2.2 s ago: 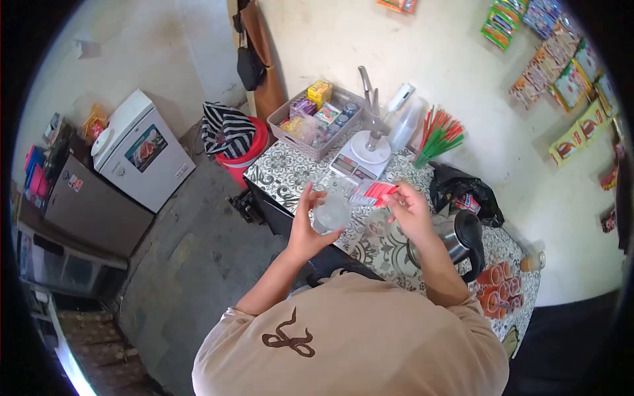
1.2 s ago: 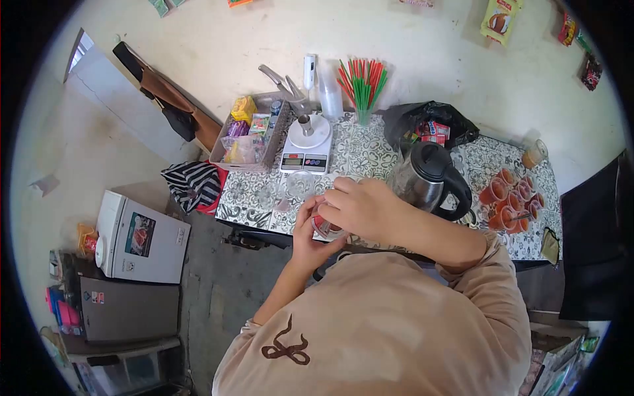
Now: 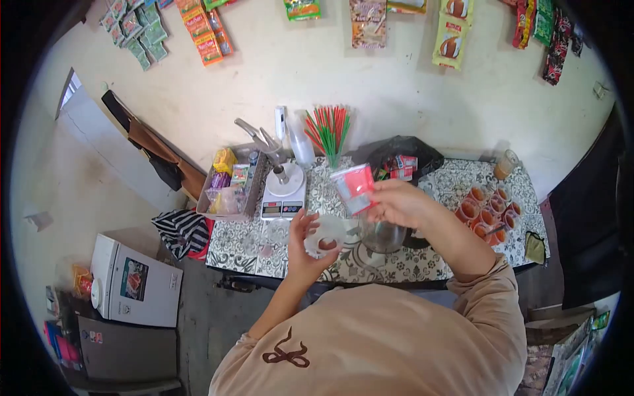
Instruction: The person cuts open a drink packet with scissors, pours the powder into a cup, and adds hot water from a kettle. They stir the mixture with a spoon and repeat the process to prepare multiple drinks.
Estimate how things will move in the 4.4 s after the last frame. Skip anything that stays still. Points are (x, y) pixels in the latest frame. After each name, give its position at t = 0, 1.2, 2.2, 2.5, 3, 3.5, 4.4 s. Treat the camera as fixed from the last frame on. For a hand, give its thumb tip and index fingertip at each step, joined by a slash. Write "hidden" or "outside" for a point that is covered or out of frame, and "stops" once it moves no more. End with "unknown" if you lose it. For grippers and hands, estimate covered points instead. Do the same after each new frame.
clear plastic cup: (325, 237) (315, 272) (349, 253) (354, 260) (360, 261) (361, 256) (364, 234)
steel electric kettle with black lid: (384, 230) (388, 217) (410, 247) (410, 256) (413, 255) (421, 249) (427, 229)
left hand: (338, 250)/(304, 210) (332, 284)/(290, 258) (359, 267)/(332, 225) (364, 275)/(343, 231) (368, 277)/(349, 232) (370, 270)/(352, 230) (374, 243)/(352, 219)
right hand: (369, 193)/(360, 196) (411, 229)/(419, 224) (439, 236)/(435, 225) (424, 247)/(425, 236) (426, 247)/(428, 236) (435, 236)/(437, 226) (445, 212)/(444, 202)

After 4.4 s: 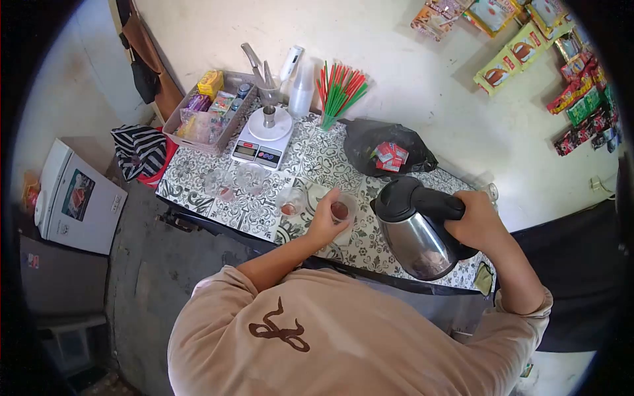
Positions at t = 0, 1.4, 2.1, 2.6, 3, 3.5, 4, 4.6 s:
steel electric kettle with black lid: (416, 228) (315, 211) (313, 221) (317, 223) (298, 204) (263, 178) (261, 174) (267, 176)
left hand: (349, 221)/(335, 189) (216, 206)/(187, 190) (231, 204)/(207, 170) (233, 204)/(213, 172) (232, 204)/(216, 175) (226, 202)/(208, 173) stops
right hand: (451, 220)/(451, 209) (336, 194)/(345, 187) (334, 205)/(344, 196) (344, 209)/(353, 201) (329, 189)/(334, 177) (278, 150)/(288, 142) (270, 146)/(282, 135) (275, 146)/(287, 135)

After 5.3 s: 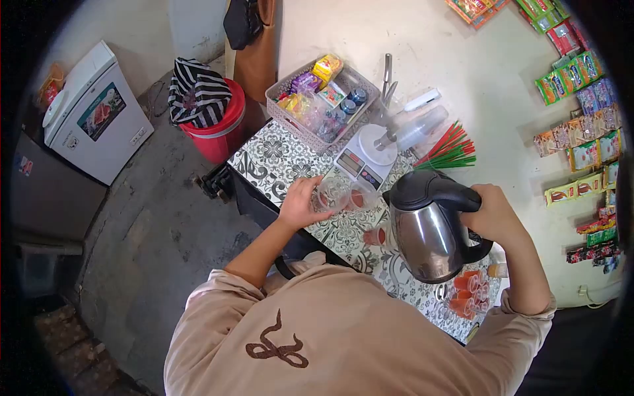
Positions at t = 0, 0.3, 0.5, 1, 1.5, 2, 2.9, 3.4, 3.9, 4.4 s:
clear plastic cup: hidden hidden hidden hidden hidden hidden (415, 250) (415, 250) (416, 241) (413, 236)
steel electric kettle with black lid: (429, 226) (411, 219) (400, 221) (399, 217) (400, 220) (405, 225) (474, 280) (469, 291) (458, 292) (481, 296)
left hand: (328, 212)/(321, 177) (327, 212)/(322, 180) (327, 210)/(321, 181) (327, 212)/(322, 185) (327, 213)/(322, 185) (327, 213)/(321, 186) (312, 197)/(285, 181) (423, 271)/(432, 257) (425, 258)/(433, 233) (451, 297)/(463, 250)
right hand: (466, 217)/(467, 208) (448, 206)/(450, 198) (434, 202)/(437, 192) (426, 196)/(431, 186) (426, 196)/(432, 187) (434, 203)/(439, 192) (500, 296)/(504, 289) (477, 317)/(480, 313) (464, 314)/(467, 312) (475, 309)/(490, 293)

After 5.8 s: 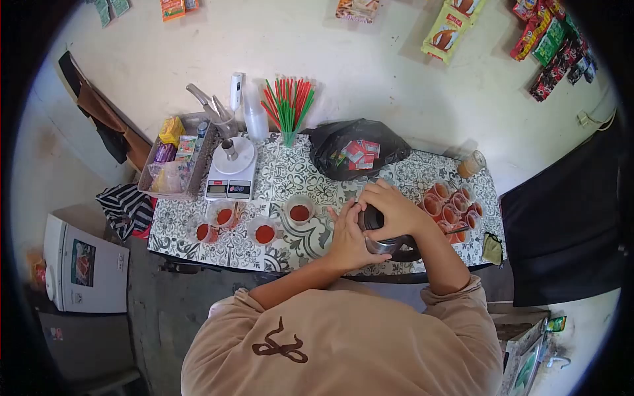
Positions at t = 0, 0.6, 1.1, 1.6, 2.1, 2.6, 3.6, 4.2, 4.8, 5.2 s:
steel electric kettle with black lid: (379, 228) (384, 227) (386, 228) (393, 228) (400, 215) (379, 232) (374, 237) (382, 224) (391, 229) (404, 235)
left hand: (386, 258)/(359, 204) (389, 255)/(363, 204) (389, 255)/(367, 203) (392, 257)/(373, 206) (370, 259)/(347, 219) (350, 267)/(337, 232) (346, 272)/(332, 235) (364, 256)/(344, 214) (387, 260)/(367, 210) (395, 272)/(370, 216)
right hand: (371, 233)/(370, 208) (380, 237)/(383, 216) (384, 242)/(394, 223) (400, 239)/(422, 221) (429, 254)/(472, 231) (449, 260)/(455, 225) (453, 259)/(450, 224) (461, 257)/(445, 219) (462, 265)/(440, 232) (471, 274)/(467, 238)

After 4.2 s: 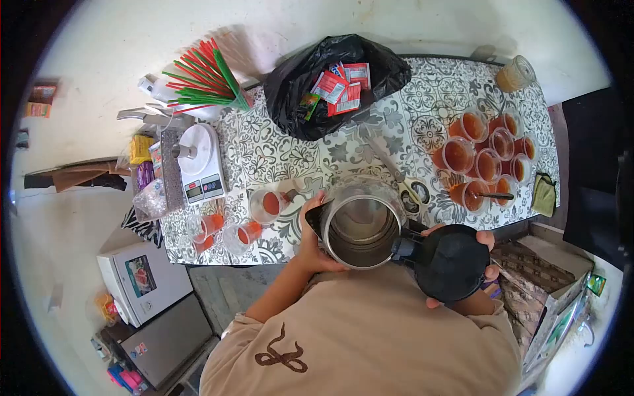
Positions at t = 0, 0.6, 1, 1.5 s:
steel electric kettle with black lid: (364, 226) (375, 237) (394, 252) (408, 265)
left hand: (348, 263)/(322, 197) (372, 279)/(342, 204) (386, 290)/(341, 222) (398, 295)/(360, 247)
right hand: (478, 295)/(467, 223) (483, 290)/(460, 230) (493, 301)/(501, 246) (470, 310)/(512, 271)

